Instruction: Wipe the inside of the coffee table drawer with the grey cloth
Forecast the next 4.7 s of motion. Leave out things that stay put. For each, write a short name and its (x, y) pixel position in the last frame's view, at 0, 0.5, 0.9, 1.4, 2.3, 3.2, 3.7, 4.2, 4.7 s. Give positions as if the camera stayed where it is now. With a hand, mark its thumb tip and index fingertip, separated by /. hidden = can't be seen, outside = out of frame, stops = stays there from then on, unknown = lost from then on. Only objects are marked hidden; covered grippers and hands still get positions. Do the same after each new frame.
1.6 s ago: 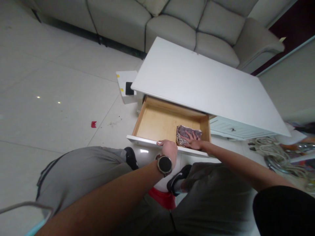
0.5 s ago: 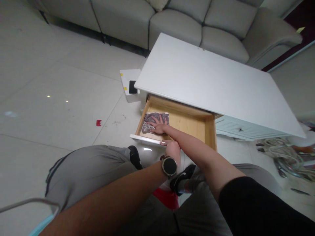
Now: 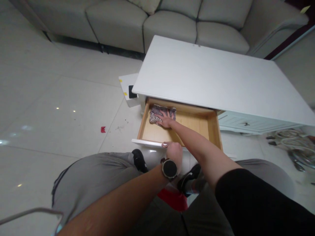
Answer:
grey patterned cloth: (163, 115) (195, 122) (198, 124) (197, 135) (158, 128) (162, 115) (184, 119) (198, 123) (198, 124)
right hand: (156, 122)/(156, 115) (188, 127)/(187, 119) (192, 131)/(192, 123) (189, 142)/(189, 133) (153, 140)/(152, 128) (155, 119)/(155, 113) (179, 124)/(178, 118) (192, 127)/(192, 120) (192, 129)/(191, 122)

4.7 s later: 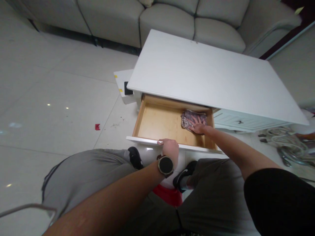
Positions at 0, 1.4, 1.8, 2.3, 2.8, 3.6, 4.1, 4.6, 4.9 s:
grey patterned cloth: (194, 121) (193, 133) (190, 132) (174, 128) (156, 127) (157, 114) (165, 115) (194, 121) (194, 124)
right hand: (188, 127)/(188, 119) (189, 139)/(186, 132) (185, 139)/(183, 131) (168, 135)/(167, 127) (149, 136)/(148, 126) (150, 118)/(150, 112) (159, 119)/(158, 113) (189, 124)/(188, 119) (189, 128)/(187, 122)

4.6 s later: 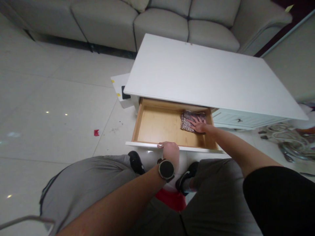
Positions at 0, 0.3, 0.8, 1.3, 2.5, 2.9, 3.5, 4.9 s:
grey patterned cloth: (193, 122) (193, 124) (194, 135) (193, 135) (156, 129) (154, 129) (156, 116) (193, 128)
right hand: (188, 125)/(187, 120) (188, 129)/(187, 123) (188, 141)/(187, 134) (187, 141)/(185, 133) (150, 139)/(149, 127) (147, 135)/(147, 127) (149, 122)/(149, 115) (189, 134)/(187, 127)

